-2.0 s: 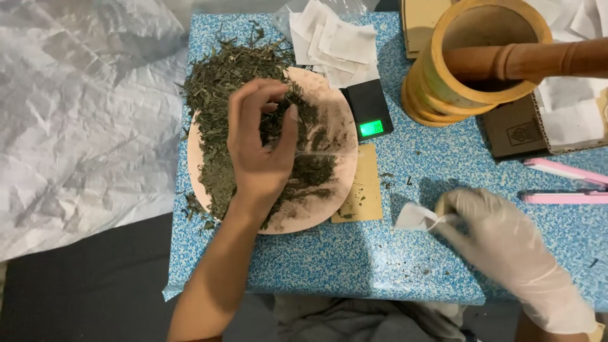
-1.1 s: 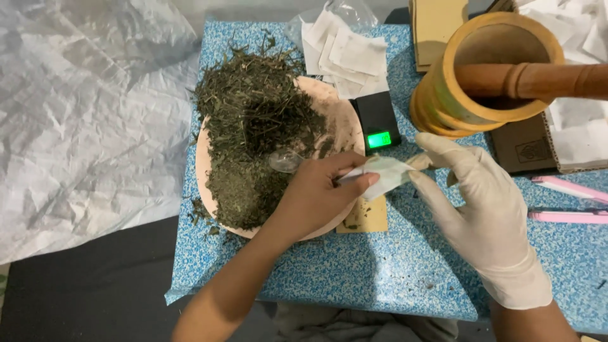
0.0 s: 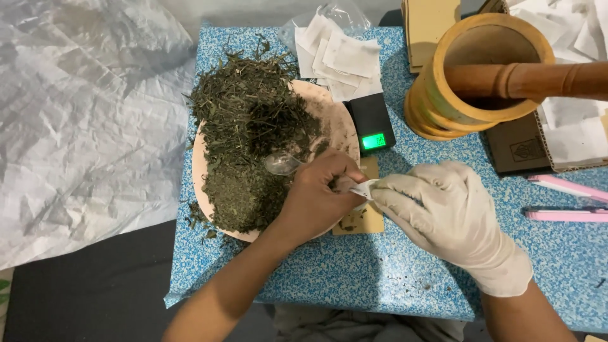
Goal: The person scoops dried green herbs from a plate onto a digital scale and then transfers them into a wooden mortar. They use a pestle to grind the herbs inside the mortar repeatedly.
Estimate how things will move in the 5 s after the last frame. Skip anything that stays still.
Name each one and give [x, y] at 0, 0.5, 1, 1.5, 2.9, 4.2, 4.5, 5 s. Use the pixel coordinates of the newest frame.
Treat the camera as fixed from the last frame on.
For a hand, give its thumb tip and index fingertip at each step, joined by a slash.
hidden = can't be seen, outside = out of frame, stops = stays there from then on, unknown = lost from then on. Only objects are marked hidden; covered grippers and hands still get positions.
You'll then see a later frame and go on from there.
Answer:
white paper tea bag: [364, 189] [344, 189] [255, 140] [252, 140] [315, 177] [289, 138] [303, 148] [328, 156]
clear plastic spoon: [287, 164] [287, 164] [300, 146] [312, 130] [320, 141] [319, 137] [318, 144] hidden
left hand: [363, 197]/[360, 183] [368, 187]/[368, 166] [287, 118]/[269, 130] [283, 118]/[266, 130] [314, 189]/[315, 155] [294, 148]/[290, 124] [301, 156]/[303, 129] [330, 166]/[329, 145]
right hand: [384, 198]/[377, 186] [361, 196]/[352, 185] [302, 154]/[310, 147] [335, 135]/[338, 130] [336, 160]/[341, 154] [355, 140]/[348, 131] [349, 143]/[344, 135] [336, 152]/[338, 151]

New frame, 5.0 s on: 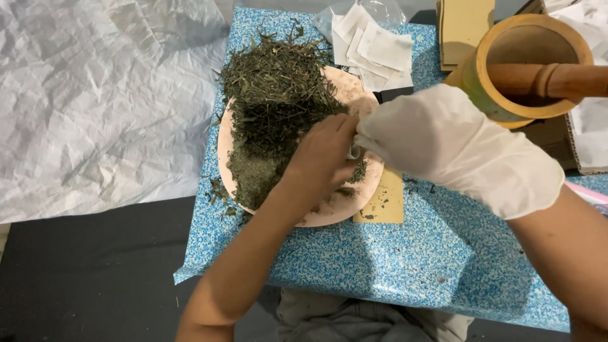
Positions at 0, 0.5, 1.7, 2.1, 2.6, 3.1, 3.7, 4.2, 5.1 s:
white paper tea bag: [353, 149] [346, 133] [350, 168] [338, 148] [350, 153] [334, 126] [319, 130] [392, 121] [402, 105]
clear plastic spoon: hidden hidden [379, 158] [380, 150] [380, 144] [349, 123] [349, 164] [349, 193] [349, 193]
left hand: [354, 160]/[356, 138] [369, 160]/[358, 112] [333, 178]/[345, 158] [336, 168]/[346, 134] [354, 171]/[357, 141] [344, 147]/[338, 105] [334, 122]/[348, 67] [378, 121]/[378, 106] [377, 121]/[383, 101]
right hand: [371, 142]/[373, 141] [413, 105]/[417, 106] [388, 163]/[396, 153] [413, 159]/[412, 150] [418, 142]/[420, 129] [408, 85]/[423, 88] [372, 163]/[373, 155] [410, 130]/[411, 121] [425, 183]/[427, 166]

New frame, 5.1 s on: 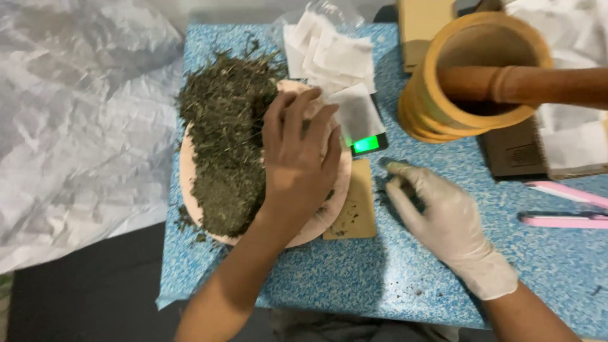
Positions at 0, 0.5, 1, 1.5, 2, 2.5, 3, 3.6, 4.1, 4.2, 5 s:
white paper tea bag: [355, 113] [355, 113] [355, 113] [355, 113] [378, 113] outside hidden hidden hidden hidden hidden
left hand: [333, 130]/[334, 110] [340, 136]/[340, 117] [338, 134]/[338, 115] [339, 127]/[337, 113] [339, 126]/[339, 112] [330, 139]/[335, 117] [295, 112]/[291, 95] [233, 176]/[226, 157] [214, 204]/[205, 187] [217, 212]/[207, 192] [246, 213]/[241, 197]
right hand: [393, 186]/[394, 169] [392, 174]/[398, 139] [387, 160]/[397, 128] [391, 138]/[403, 139] [386, 140]/[406, 140] outside [582, 137]/[586, 131] [312, 203]/[325, 196] [309, 158]/[313, 141] [287, 185]/[281, 165] [310, 201]/[298, 180]

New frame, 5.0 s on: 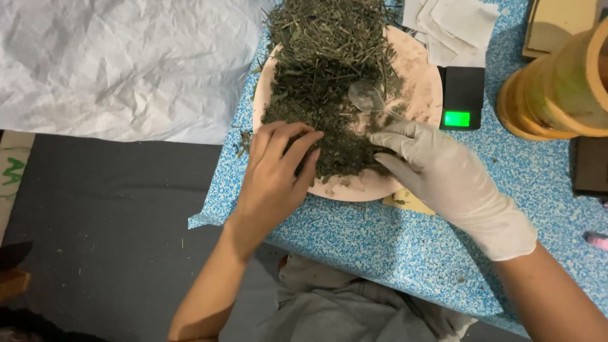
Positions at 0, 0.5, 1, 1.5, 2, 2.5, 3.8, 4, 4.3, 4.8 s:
pinch of dried green herbs: [366, 152] [366, 152] [366, 152] [359, 154] [375, 154] outside hidden hidden hidden hidden
left hand: [317, 153]/[320, 134] [316, 154]/[318, 135] [327, 158]/[332, 140] [330, 160]/[337, 144] [326, 164]/[335, 150] [330, 177]/[338, 158] [362, 179]/[369, 155] [374, 165]/[382, 144] [353, 174]/[360, 155] [379, 175]/[385, 154]
right hand: [382, 161]/[376, 137] [358, 155]/[356, 152] [387, 146]/[383, 118] [381, 164]/[366, 145] [382, 151]/[360, 139] outside outside [442, 167]/[448, 154] [387, 147]/[384, 146] [525, 113]/[546, 103]

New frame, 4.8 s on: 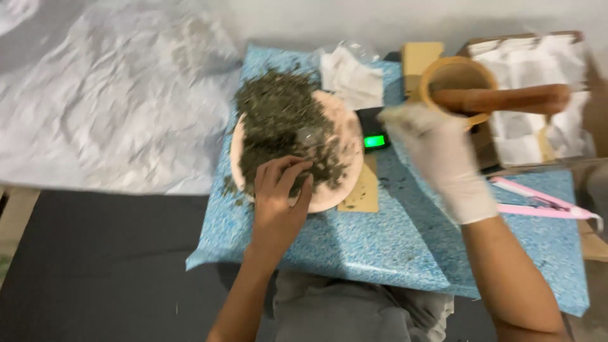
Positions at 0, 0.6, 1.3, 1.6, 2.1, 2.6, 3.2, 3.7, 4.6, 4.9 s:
yellow wooden mortar: [454, 93] [442, 101] [450, 132] stops
brown wooden pestle: [503, 99] [503, 99] [511, 120] [554, 132] [552, 138] [504, 121] [499, 114] [510, 109] [495, 129] [493, 132]
left hand: [312, 177]/[314, 164] [464, 138]/[415, 74] [482, 160]/[439, 92] [479, 164]/[441, 97] [476, 168]/[437, 104] [479, 172]/[426, 108] [480, 171]/[430, 104] [478, 171]/[432, 103] stops
right hand: [387, 128]/[394, 121] [547, 96]/[599, 70] [604, 93]/[604, 98] outside outside [531, 73]/[572, 53] [484, 113]/[509, 97] [489, 102]/[514, 98] [477, 124]/[496, 118] [480, 117]/[498, 120]

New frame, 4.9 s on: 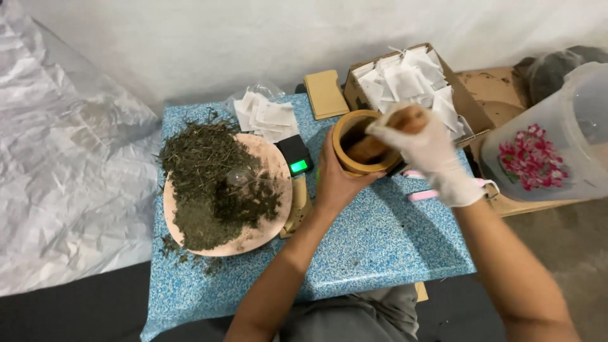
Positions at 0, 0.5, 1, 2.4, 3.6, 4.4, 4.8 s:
yellow wooden mortar: [365, 144] [367, 139] [368, 139] [365, 174] [360, 174] stops
brown wooden pestle: [387, 135] [445, 122] [445, 126] [395, 175] [376, 139] stops
left hand: [388, 170]/[336, 120] [384, 168]/[339, 121] [385, 166]/[339, 119] [389, 198]/[350, 141] [369, 206]/[328, 151] stops
right hand: [364, 127]/[379, 126] [445, 110]/[460, 105] [446, 116]/[459, 112] [426, 145]/[424, 158] [423, 113]/[408, 133] [414, 148]/[409, 131] [407, 128]/[396, 155]

